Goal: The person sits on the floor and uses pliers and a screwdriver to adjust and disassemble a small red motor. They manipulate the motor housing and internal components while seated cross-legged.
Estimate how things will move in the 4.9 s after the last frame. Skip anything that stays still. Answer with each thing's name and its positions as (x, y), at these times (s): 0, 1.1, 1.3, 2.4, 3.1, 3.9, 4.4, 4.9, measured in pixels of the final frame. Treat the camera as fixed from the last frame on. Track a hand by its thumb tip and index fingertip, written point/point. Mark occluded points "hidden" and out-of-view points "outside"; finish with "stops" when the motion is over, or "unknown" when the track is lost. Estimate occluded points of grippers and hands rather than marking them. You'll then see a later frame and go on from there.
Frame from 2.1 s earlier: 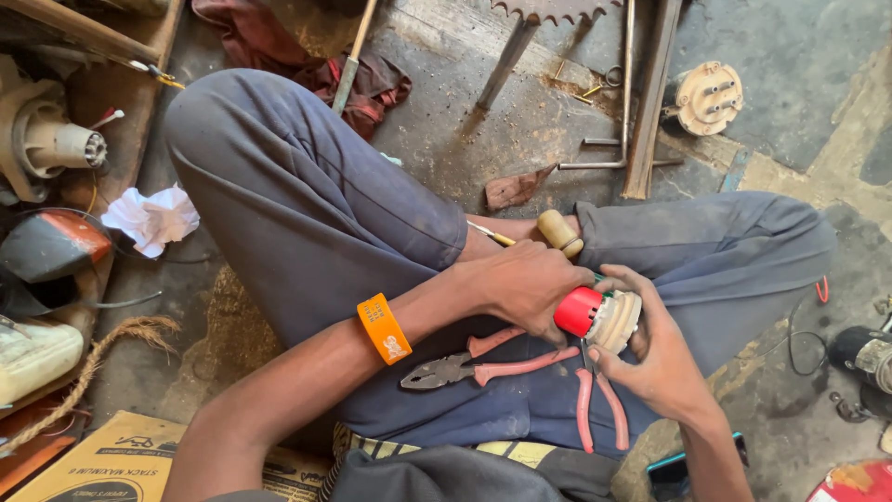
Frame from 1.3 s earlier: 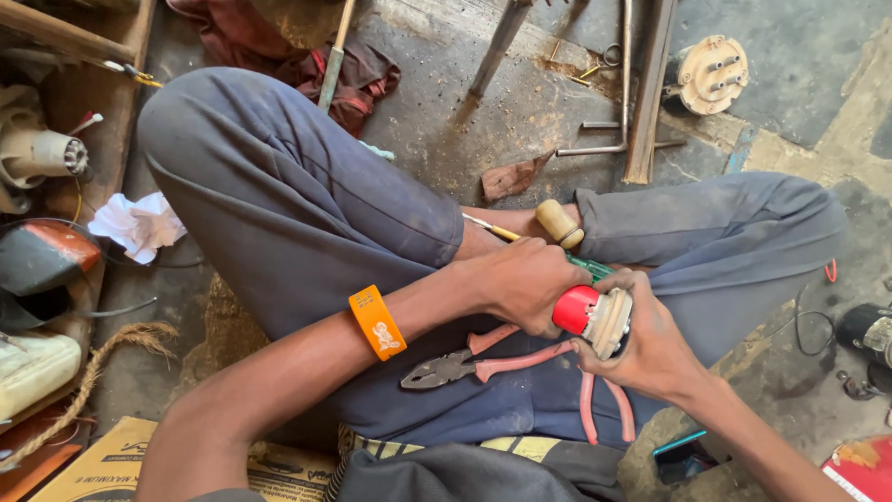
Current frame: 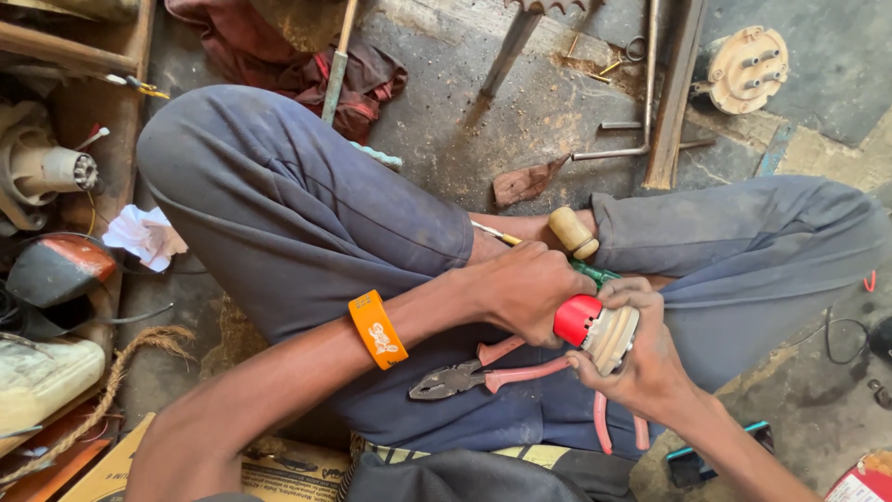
round beige motor end cap: (613, 339) (610, 326) (610, 323) (610, 332) (611, 322) (610, 331) (610, 327) (614, 321)

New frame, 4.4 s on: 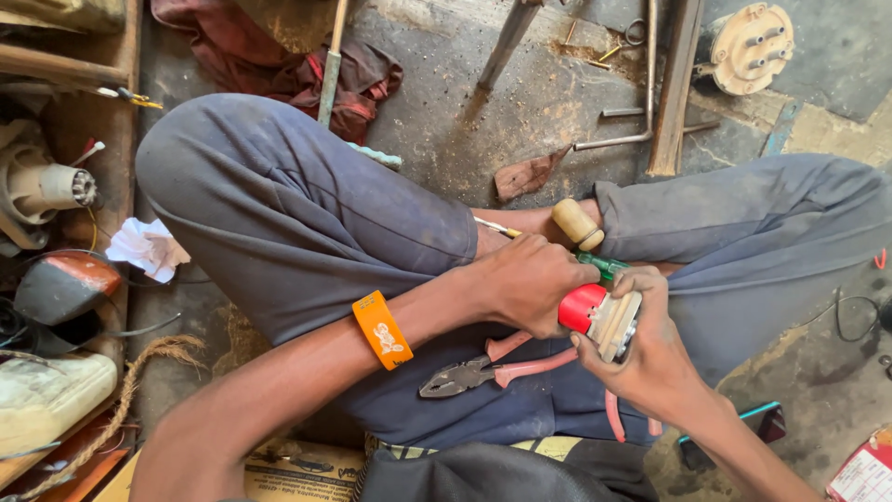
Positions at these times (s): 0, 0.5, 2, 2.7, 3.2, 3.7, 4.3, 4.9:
red cylindrical motor housing: (580, 307) (577, 310) (546, 349) (542, 344) (570, 331) (603, 302) (597, 306) (595, 308)
round beige motor end cap: (616, 325) (620, 319) (605, 355) (598, 339) (631, 314) (652, 305) (650, 318) (649, 319)
left hand: (571, 328)/(569, 294) (571, 352)/(577, 305) (566, 377)/(571, 364) (561, 370)/(554, 367) (599, 349)/(597, 336) (600, 340)/(607, 294) (589, 341)/(602, 290) (589, 344)/(599, 293)
right hand: (577, 341)/(618, 288) (587, 343)/(612, 288) (611, 360)/(583, 330) (598, 336)/(575, 332) (635, 306)/(601, 287) (626, 328)/(643, 254) (625, 355)/(667, 268) (642, 364)/(666, 283)

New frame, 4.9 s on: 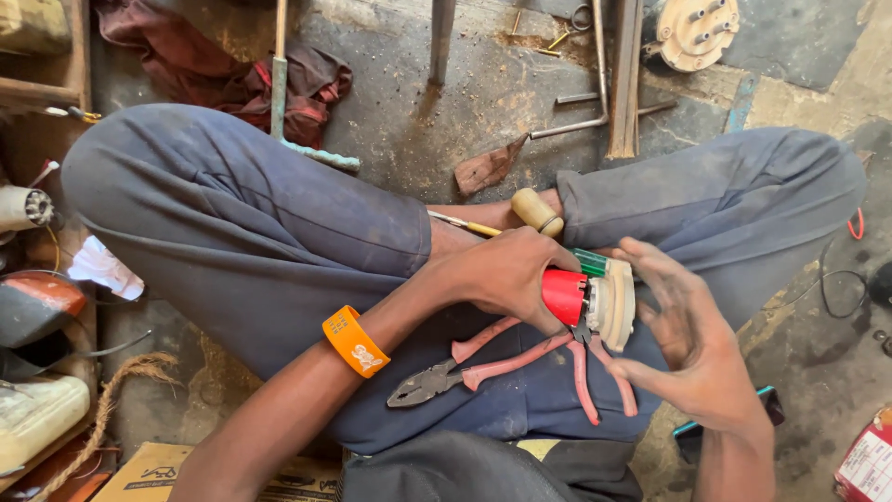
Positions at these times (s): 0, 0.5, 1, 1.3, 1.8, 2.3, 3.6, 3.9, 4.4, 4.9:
round beige motor end cap: (613, 304) (606, 308) (608, 313) (614, 318) (616, 316) (707, 307) (671, 321) (677, 339) (663, 342) (662, 360)
left hand: (555, 336)/(568, 281) (554, 332)/(556, 287) (554, 333)/(557, 288) (557, 334)/(558, 294) (561, 343)/(560, 302) (570, 333)/(577, 291) (575, 326)/(590, 277) (573, 325)/(582, 277) stops
right hand: (609, 353)/(629, 264) (609, 359)/(628, 254) (608, 355)/(626, 252) (604, 358)/(619, 286) (602, 342)/(615, 277) (747, 356)/(718, 241) (734, 364)/(679, 245) (759, 344)/(665, 264) (743, 338)/(647, 273) (725, 350)/(644, 288)

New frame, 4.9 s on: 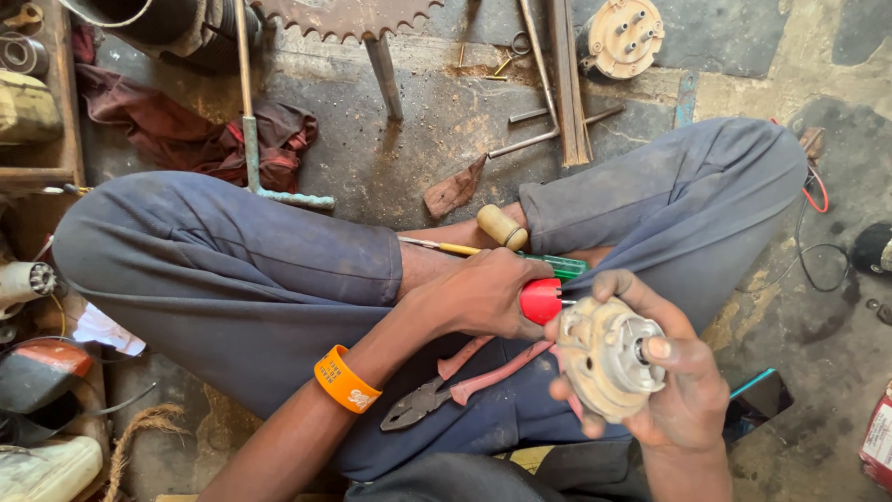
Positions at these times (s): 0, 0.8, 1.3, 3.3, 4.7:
red cylindrical motor housing: (539, 301) hidden hidden (439, 142) (491, 212)
round beige motor end cap: (609, 357) (641, 215) hidden (622, 170) (554, 186)
left hand: (541, 334)/(543, 289) (609, 224)/(625, 202) (570, 144)/(596, 114) (549, 154)/(541, 101) (521, 258)/(507, 181)
right hand: (657, 337)/(588, 292) (726, 217)/(663, 137) (728, 121)/(677, 51) (698, 155)/(623, 100) (591, 169)/(536, 132)

